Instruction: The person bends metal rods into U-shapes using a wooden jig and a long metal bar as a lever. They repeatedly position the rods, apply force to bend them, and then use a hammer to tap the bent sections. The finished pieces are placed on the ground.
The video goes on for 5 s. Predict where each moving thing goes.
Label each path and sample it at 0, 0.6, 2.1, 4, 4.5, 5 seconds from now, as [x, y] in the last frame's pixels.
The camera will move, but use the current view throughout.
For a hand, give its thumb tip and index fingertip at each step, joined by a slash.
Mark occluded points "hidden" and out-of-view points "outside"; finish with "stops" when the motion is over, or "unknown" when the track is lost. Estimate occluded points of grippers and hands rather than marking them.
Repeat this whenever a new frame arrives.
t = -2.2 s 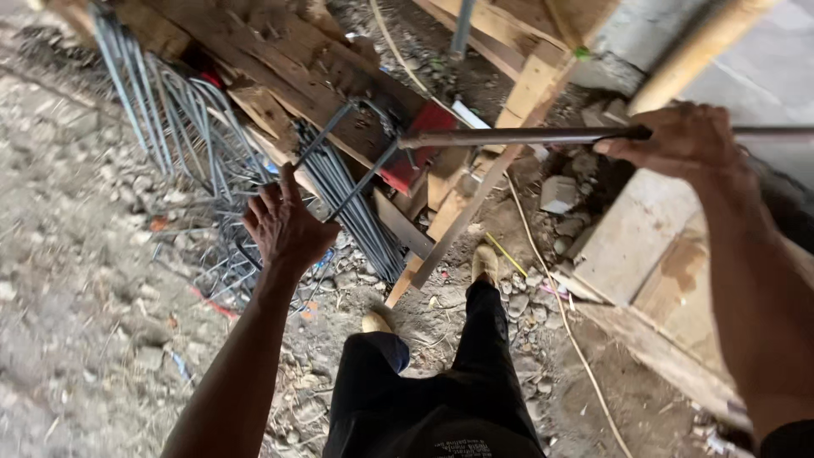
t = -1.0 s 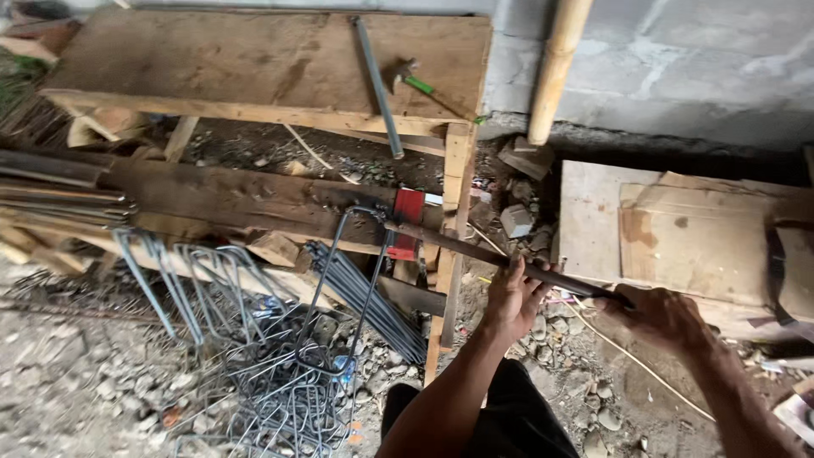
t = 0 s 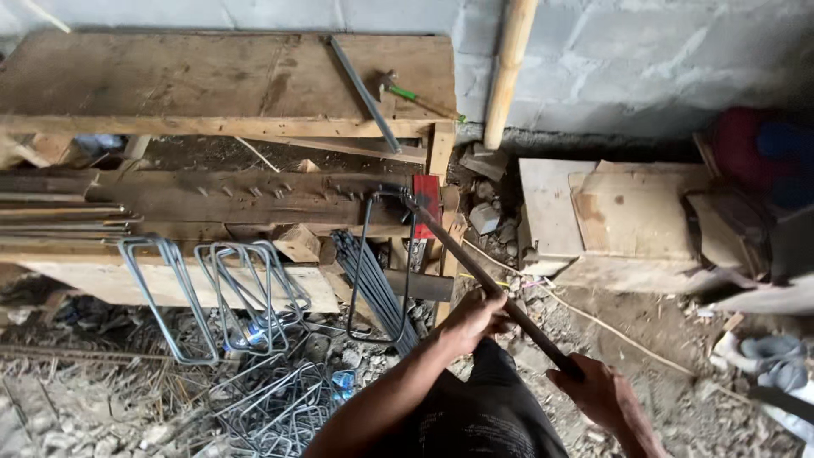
long rusty metal bending bar: [506, 303] [552, 251] [497, 294] hidden hidden hidden
rectangular bent steel stirrup: [382, 267] [386, 267] [388, 259] [214, 348] [256, 309] [240, 304]
left hand: [508, 295]/[507, 302] [361, 318]/[362, 314] [338, 313]/[338, 296] [302, 412]/[264, 417] [267, 388]/[272, 380] [333, 415]/[336, 411]
right hand: [552, 372]/[566, 381] [606, 294]/[613, 294] [546, 313]/[552, 318] unknown

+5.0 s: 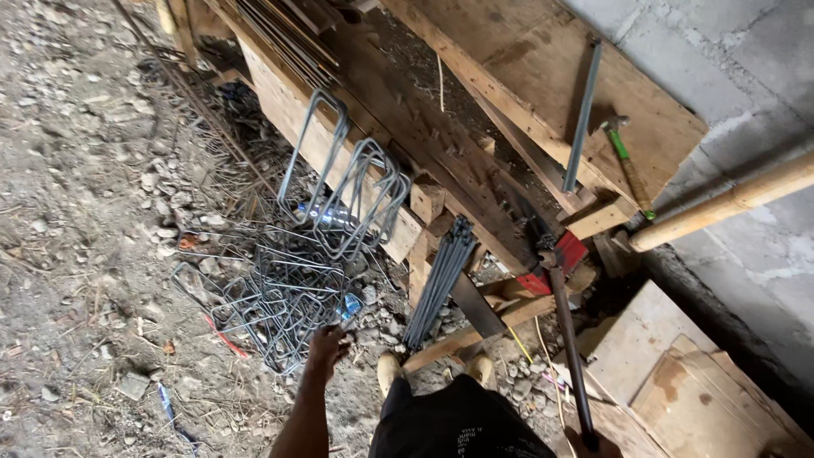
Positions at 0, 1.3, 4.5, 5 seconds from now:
long rusty metal bending bar: hidden [632, 373] [485, 365] [494, 326]
straight thin steel rod: hidden hidden [538, 406] [554, 418]
left hand: [338, 328]/[341, 326] [427, 260]/[431, 255] unknown

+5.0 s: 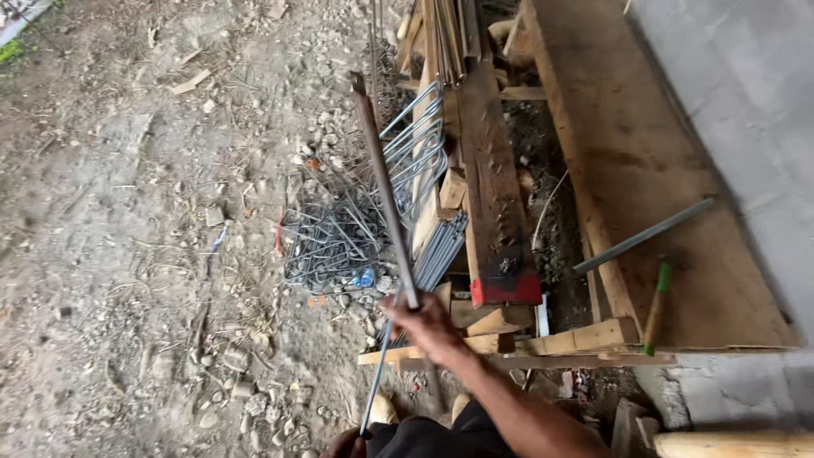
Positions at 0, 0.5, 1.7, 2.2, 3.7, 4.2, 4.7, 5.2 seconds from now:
long rusty metal bending bar: [397, 235] [574, 236] [581, 231] [529, 267] [612, 311] [647, 320] [656, 292] [659, 322]
straight thin steel rod: [387, 337] [454, 327] [545, 173] [521, 203] [501, 199] [500, 206] stops
right hand: [381, 303]/[387, 307] [573, 282]/[583, 289] [554, 253]/[567, 263] [511, 247]/[516, 250] [625, 348]/[633, 352] [638, 328]/[650, 328] [638, 304]/[643, 290] [636, 322]/[670, 336]

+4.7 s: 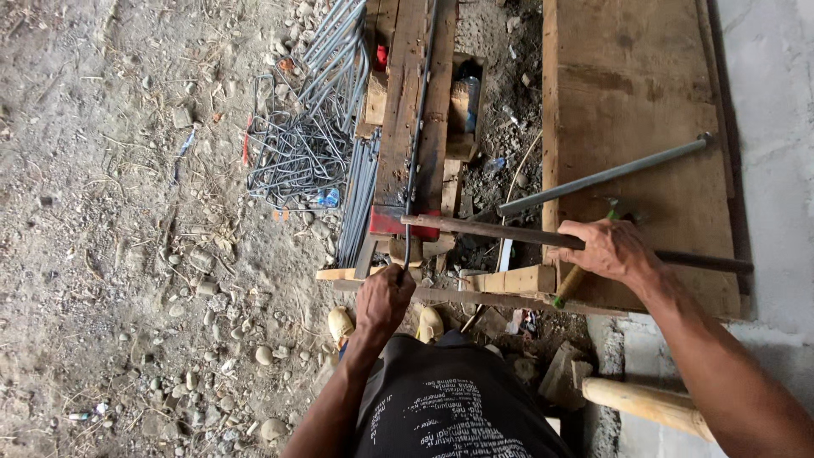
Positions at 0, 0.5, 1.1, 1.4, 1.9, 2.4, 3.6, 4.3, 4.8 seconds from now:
long rusty metal bending bar: [575, 243] [557, 276] [566, 279] [572, 256] [567, 269] [563, 282] [550, 291] [562, 269] [549, 290]
straight thin steel rod: [420, 121] [417, 126] [418, 115] [417, 115] [415, 121] [413, 140] [411, 163] [414, 146] [414, 151]
left hand: [408, 279]/[403, 290] [406, 268]/[403, 283] [404, 277]/[402, 277] [413, 264]/[409, 280] [406, 254]/[416, 262] [399, 253]/[397, 275] [398, 296]/[396, 308] [407, 288]/[405, 305] [398, 284]/[397, 302]
right hand: [550, 254]/[564, 239] [532, 273]/[566, 291] [539, 279]/[561, 278] [546, 262]/[578, 270] [543, 274]/[568, 281] [532, 282]/[568, 293] [522, 288]/[556, 309] [540, 272]/[571, 287] [524, 286]/[556, 305]

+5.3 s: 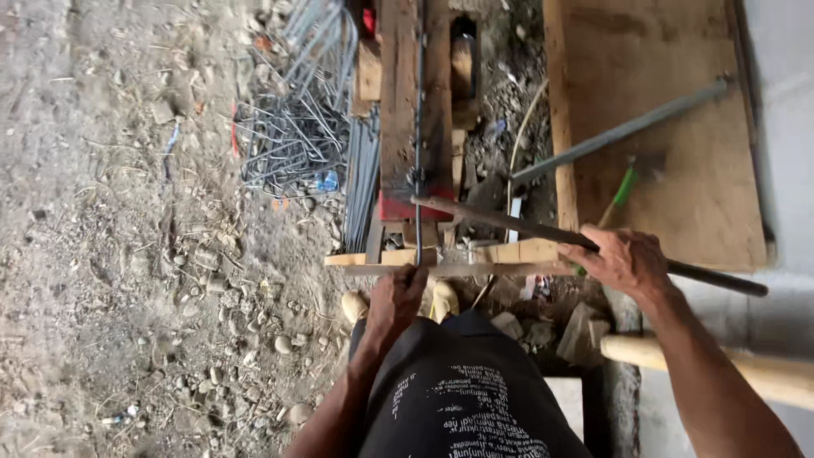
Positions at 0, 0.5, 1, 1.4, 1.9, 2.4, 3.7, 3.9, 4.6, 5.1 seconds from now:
long rusty metal bending bar: [585, 242] [579, 262] [592, 231] [567, 243] [588, 220] [444, 168] outside outside [578, 188] [570, 203]
straight thin steel rod: [420, 121] [418, 148] [423, 146] [417, 158] [416, 146] [426, 174] outside [634, 36] [403, 262] [389, 264]
left hand: [428, 273]/[424, 290] [416, 286]/[406, 310] [430, 302]/[431, 315] [417, 313]/[417, 327] [429, 319]/[435, 341] [427, 370]/[438, 404] [392, 229]/[399, 189] [386, 268]/[397, 278] [411, 391]/[426, 404] [398, 407]/[390, 403]
right hand: [565, 255]/[589, 234] [558, 267]/[576, 252] [571, 236]/[605, 250] [557, 254]/[584, 265] [569, 246]/[587, 249] [453, 212]/[439, 170] outside [633, 136]/[563, 152] [588, 202]/[597, 211] [587, 218]/[581, 218]

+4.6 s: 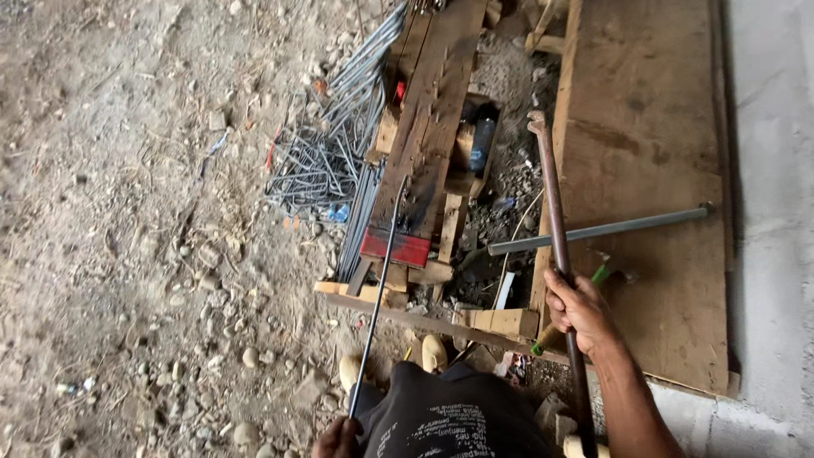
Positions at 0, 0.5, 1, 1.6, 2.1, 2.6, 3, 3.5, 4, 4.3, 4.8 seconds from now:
long rusty metal bending bar: [562, 274] [553, 286] [543, 297] [675, 362] [652, 358] [694, 341] stops
straight thin steel rod: [379, 295] [366, 294] [365, 308] [348, 277] [364, 254] [370, 203] [385, 143] [417, 99] stops
claw hammer with green and wood handle: [579, 300] [579, 300] [579, 300] [579, 300] [579, 300] [595, 300] [575, 233] [518, 56] outside outside outside
left hand: [350, 421]/[361, 439] [334, 434]/[328, 428] [315, 440]/[314, 432] [303, 391]/[318, 391] [317, 363]/[331, 362] [329, 286]/[346, 289] [348, 208]/[364, 216] [364, 166]/[370, 185] stops
right hand: [545, 277]/[552, 288] [544, 292]/[541, 292] [536, 298]/[538, 310] [660, 349]/[675, 352] [638, 330]/[665, 324] [582, 323]/[583, 321] [565, 264]/[564, 255] [524, 96]/[514, 110] [515, 16]/[511, 22] outside/[514, 21] outside

